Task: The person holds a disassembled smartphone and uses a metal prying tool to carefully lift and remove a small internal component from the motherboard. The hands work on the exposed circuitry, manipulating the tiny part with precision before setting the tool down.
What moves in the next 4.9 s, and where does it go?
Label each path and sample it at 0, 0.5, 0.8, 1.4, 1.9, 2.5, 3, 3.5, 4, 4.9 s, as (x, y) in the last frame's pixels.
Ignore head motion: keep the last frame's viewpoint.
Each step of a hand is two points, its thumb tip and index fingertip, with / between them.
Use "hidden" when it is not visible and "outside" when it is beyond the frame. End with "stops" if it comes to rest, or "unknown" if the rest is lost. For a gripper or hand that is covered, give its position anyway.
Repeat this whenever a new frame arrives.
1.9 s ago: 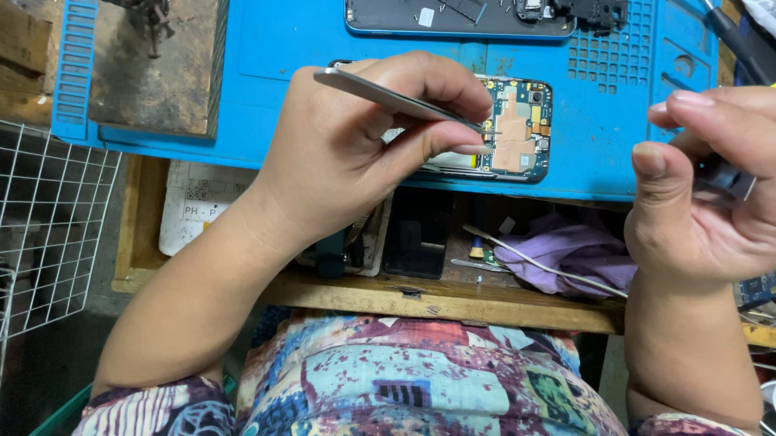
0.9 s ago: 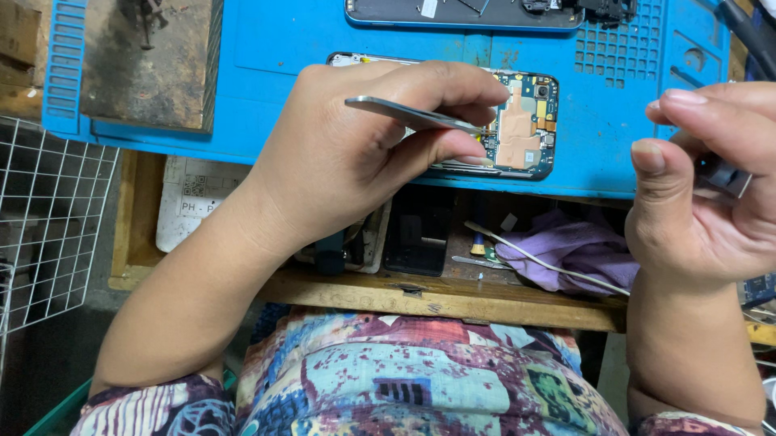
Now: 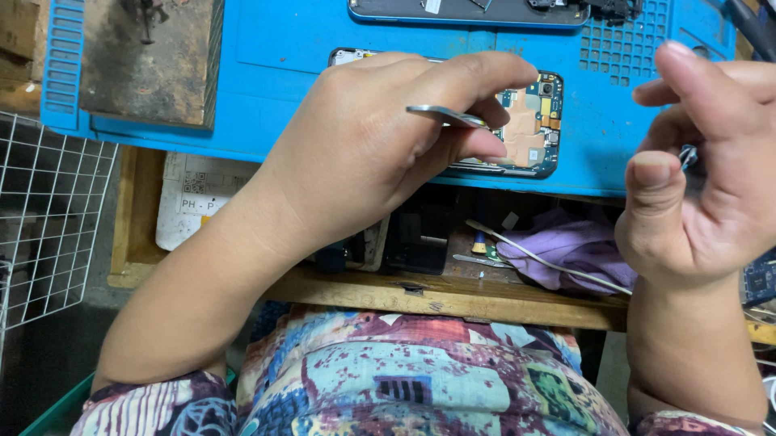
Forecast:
curved metal tweezers: (451, 116) (495, 91) (459, 102) (473, 123) (465, 106) (478, 122) (505, 128) (505, 90) (464, 70) (473, 79)
metal craft knife: (689, 157) (645, 140) (599, 127) (634, 144) (633, 147) stops
left hand: (496, 147)/(513, 80) (498, 140)/(514, 87) (492, 133)/(507, 96) (481, 148)/(527, 80) (472, 145)/(526, 71) (474, 158)/(526, 79) (484, 158)/(549, 70) (485, 140)/(534, 66) (490, 123)/(512, 68) (488, 135)/(516, 75)
right hand: (636, 167)/(672, 93) (593, 138)/(618, 69) (553, 130)/(556, 76) (549, 142)/(540, 127) (547, 148)/(540, 131) stops

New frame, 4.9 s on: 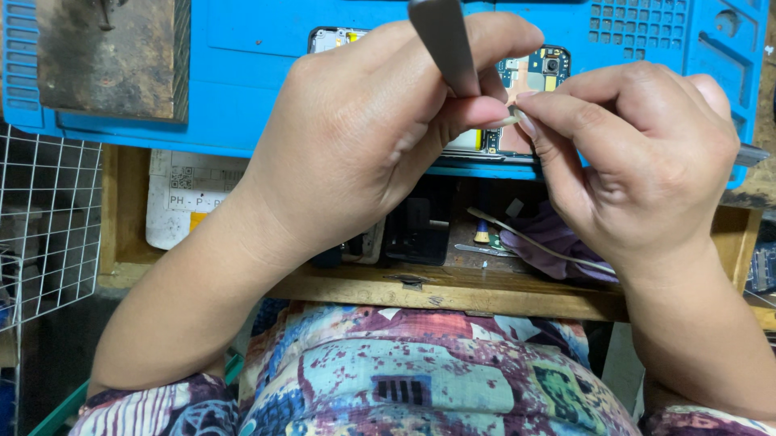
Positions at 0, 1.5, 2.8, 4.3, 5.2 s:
right hand: (548, 129)/(538, 114) (552, 129)/(538, 111) (545, 112)/(540, 98) (554, 114)/(547, 100) (548, 108)/(546, 99)

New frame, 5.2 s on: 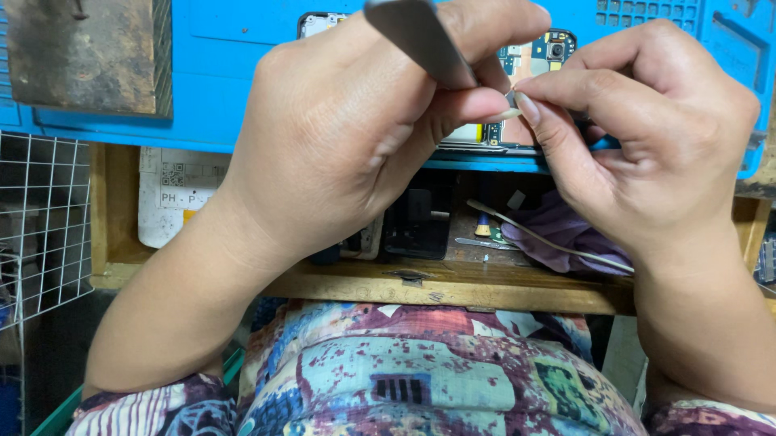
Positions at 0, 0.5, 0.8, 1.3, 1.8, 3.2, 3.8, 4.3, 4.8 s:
curved metal tweezers: (436, 51) (427, 47) (438, 55) (382, 36) (360, 29) (260, 7) (273, 50) (384, 152) (590, 207)
metal craft knife: (634, 120) (635, 119) (632, 120) hidden hidden (715, 81) (715, 64) (754, 110) (754, 110)
left hand: (454, 121)/(497, 41) (453, 119)/(497, 36) (457, 122)/(498, 41) (459, 113)/(488, 37) (451, 97)/(465, 60) (360, 4)/outside (364, 24)/outside (425, 154)/(459, 126) (511, 284)/(539, 278)
right hand: (543, 100)/(540, 91) (565, 109)/(549, 88) (553, 101)/(546, 87) (555, 110)/(567, 79) (538, 127)/(535, 122) (702, 57)/(715, 5) (708, 51)/outside (699, 49)/outside (572, 225)/(547, 188)

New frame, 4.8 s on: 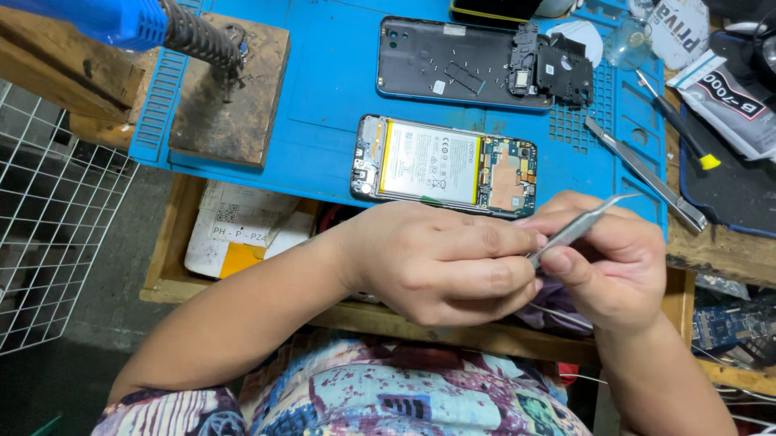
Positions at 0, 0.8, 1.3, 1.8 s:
curved metal tweezers: (564, 237) (715, 175) (638, 175) (534, 216)
opened smartphone with exposed motherboard: (444, 167) (451, 168) (459, 169) (461, 169)
left hand: (514, 288)/(534, 280) (469, 222)/(471, 111) (464, 224)/(489, 116) (469, 237)/(493, 106)
right hand: (553, 254)/(532, 232) (722, 193)/(668, 183) (582, 175)/(597, 163) (498, 211)/(556, 120)

